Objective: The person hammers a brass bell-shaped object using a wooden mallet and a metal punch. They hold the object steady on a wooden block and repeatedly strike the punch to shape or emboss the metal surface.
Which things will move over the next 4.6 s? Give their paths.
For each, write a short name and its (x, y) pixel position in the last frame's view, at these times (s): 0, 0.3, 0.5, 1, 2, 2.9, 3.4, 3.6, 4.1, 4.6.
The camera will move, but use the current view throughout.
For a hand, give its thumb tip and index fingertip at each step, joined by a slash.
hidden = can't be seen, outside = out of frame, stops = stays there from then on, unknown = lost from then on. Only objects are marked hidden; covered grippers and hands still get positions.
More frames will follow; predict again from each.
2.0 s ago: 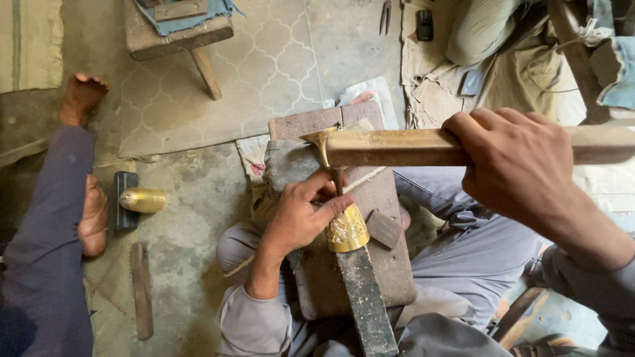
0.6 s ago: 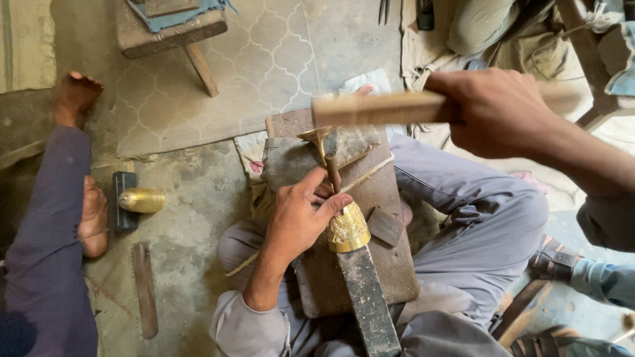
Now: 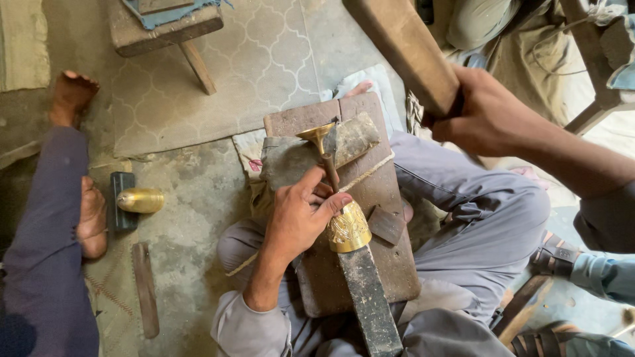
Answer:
wooden mallet stick: (422, 71) (416, 82) (422, 65) (428, 111) (441, 130) (437, 94) (450, 126) (449, 132) (454, 125) (441, 133)
metal punch: (332, 177) (333, 177) (331, 175) (331, 175) (334, 171) (342, 168) stops
left hand: (350, 194)/(331, 186) (348, 192)/(329, 186) (347, 193)/(331, 184) (347, 193)/(332, 186) (345, 195)/(337, 184) (349, 194)/(344, 181) (349, 194)/(341, 185) (349, 197)/(344, 181) (348, 194)/(342, 183) (351, 195)/(348, 181)
right hand: (426, 125)/(421, 93) (434, 126)/(431, 99) (426, 124)/(413, 84) (447, 124)/(428, 113) (460, 131)/(449, 133) (434, 148)/(433, 123) (468, 138)/(455, 128) (457, 129)/(453, 129) (460, 126)/(458, 126) (472, 148)/(456, 137)

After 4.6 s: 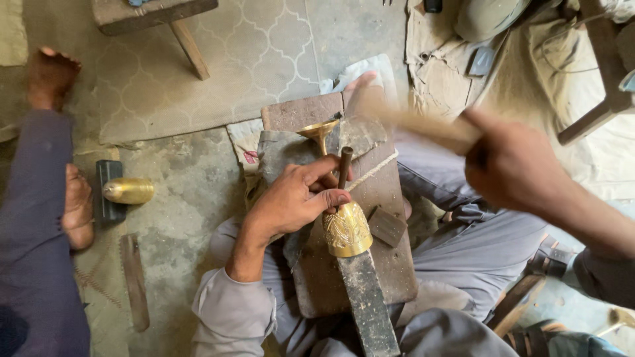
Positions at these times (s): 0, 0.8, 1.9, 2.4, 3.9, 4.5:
wooden mallet stick: (446, 132) (468, 128) (468, 96) (462, 143) (486, 183) (430, 290)
metal punch: (344, 170) (358, 169) (355, 168) (358, 173) (304, 187) (305, 232)
left hand: (351, 196)/(349, 180) (357, 197)/(352, 176) (361, 197)/(347, 176) (360, 199)/(350, 177) (318, 191)/(311, 181) (324, 244)/(318, 232)
right hand: (479, 150)/(462, 137) (473, 159)/(476, 140) (470, 147)/(461, 114) (477, 140)/(468, 135) (480, 216)/(497, 199) (357, 238)/(356, 207)

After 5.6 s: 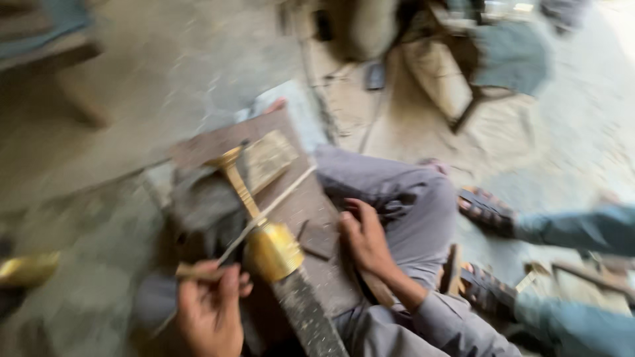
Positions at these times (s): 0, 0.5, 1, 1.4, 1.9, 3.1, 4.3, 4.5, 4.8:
wooden mallet stick: (377, 290) (389, 210) (222, 134) (198, 122) (278, 111) (392, 139) (371, 143) (366, 157) (372, 107)
metal punch: (201, 273) (228, 217) (229, 218) (235, 212) (258, 211) (228, 190) (285, 198) (280, 203) (275, 208)
left hand: (230, 277)/(216, 270) (252, 215)/(236, 212) (257, 214)/(245, 224) (263, 213)/(249, 220) (282, 218)/(265, 226) (259, 198)/(244, 195) (290, 220)/(282, 199) (284, 223)/(282, 195) (277, 226)/(273, 203)
right hand: (341, 214)/(346, 198) (382, 226)/(383, 191) (305, 123)/(283, 109) (293, 94)/(281, 88) (353, 107)/(339, 99) (413, 175)/(411, 142) (395, 175)/(392, 141) (393, 170)/(390, 142) (388, 166)/(387, 134)

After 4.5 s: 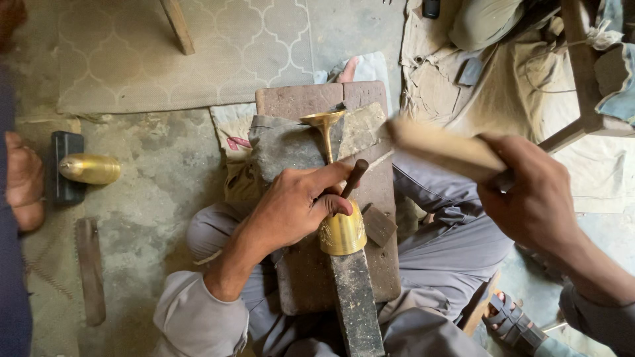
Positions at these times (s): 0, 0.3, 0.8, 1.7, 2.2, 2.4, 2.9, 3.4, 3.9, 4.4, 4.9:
wooden mallet stick: (466, 159) (509, 106) (464, 121) (442, 106) (375, 85) (389, 84) (461, 126) (440, 140) (480, 172) (485, 163) (511, 187)
metal punch: (353, 179) (347, 183) (338, 193) (300, 184) (306, 183) (307, 183) (322, 189) (330, 192) (339, 194) (349, 195) (294, 169)
left hand: (351, 200)/(358, 171) (343, 202)/(347, 177) (341, 210)/(345, 183) (330, 193)/(311, 197) (334, 193)/(315, 199) (336, 194)/(318, 197) (346, 199)/(326, 200) (352, 207)/(333, 197) (355, 212)/(339, 189) (363, 211)/(349, 194) (322, 185)/(306, 175)
right hand: (474, 179)/(484, 148) (475, 174)/(488, 139) (470, 163)/(463, 136) (477, 114)/(466, 82) (440, 100)/(414, 87) (447, 92)/(432, 85) (469, 118)/(453, 106) (480, 154)/(473, 138) (491, 162)/(494, 148) (507, 186)/(502, 167) (497, 218)/(512, 189)

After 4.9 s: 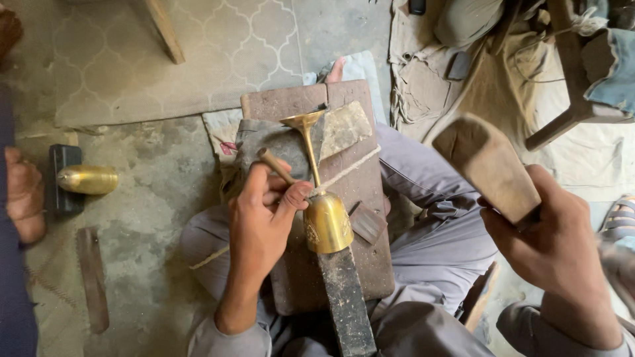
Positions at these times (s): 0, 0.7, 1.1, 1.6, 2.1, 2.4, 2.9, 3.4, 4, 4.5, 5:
wooden mallet stick: (496, 178) (507, 126) (481, 128) (488, 108) (449, 115) (450, 98) (429, 62) (363, 85) (355, 45) (403, 61) (404, 69)
metal punch: (281, 171) (348, 171) (349, 179) (339, 187) (323, 200) (293, 179) (312, 167) (291, 167) (273, 185) (311, 179) (309, 191)
left hand: (308, 185)/(293, 176) (346, 190)/(345, 170) (344, 198)/(348, 173) (341, 204)/(336, 183) (331, 218)/(322, 200) (318, 191)/(304, 186) (329, 181)/(314, 169) (305, 186)/(289, 182) (295, 188)/(282, 176) (334, 192)/(313, 181) (333, 205)/(313, 199)
right hand: (484, 210)/(497, 181) (463, 193)/(482, 158) (455, 189)/(464, 159) (452, 179)/(460, 142) (458, 169)/(450, 138) (457, 169)/(467, 122) (443, 128)/(454, 85) (426, 120)/(401, 91) (407, 114)/(405, 49) (433, 106)/(432, 74) (424, 115)/(426, 83)

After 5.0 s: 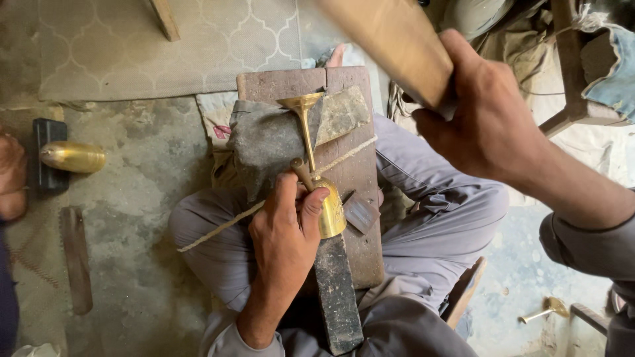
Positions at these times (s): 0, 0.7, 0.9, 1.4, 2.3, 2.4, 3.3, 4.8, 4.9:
wooden mallet stick: (407, 55) (398, 107) (410, 108) (451, 154) (437, 58) (417, 109) (374, 90) (440, 156) (480, 118)
metal punch: (304, 177) (308, 192) (309, 193) (309, 177) (308, 150) (305, 157) hidden (331, 182) (332, 184)
left hand: (327, 191)/(306, 185) (334, 202)/(311, 189) (333, 204)/(311, 190) (337, 207)/(325, 193) (324, 167)/(306, 157) (316, 170)/(302, 153) (296, 178)/(283, 154) (335, 201)/(332, 173) (334, 202)/(335, 175)
right hand: (424, 103)/(428, 70) (450, 109)/(421, 92) (447, 127)/(429, 100) (473, 135)/(459, 129) (431, 129)/(438, 93) (441, 111)/(427, 95) (428, 130)/(418, 76) (454, 166)/(451, 148) (447, 176)/(452, 153)

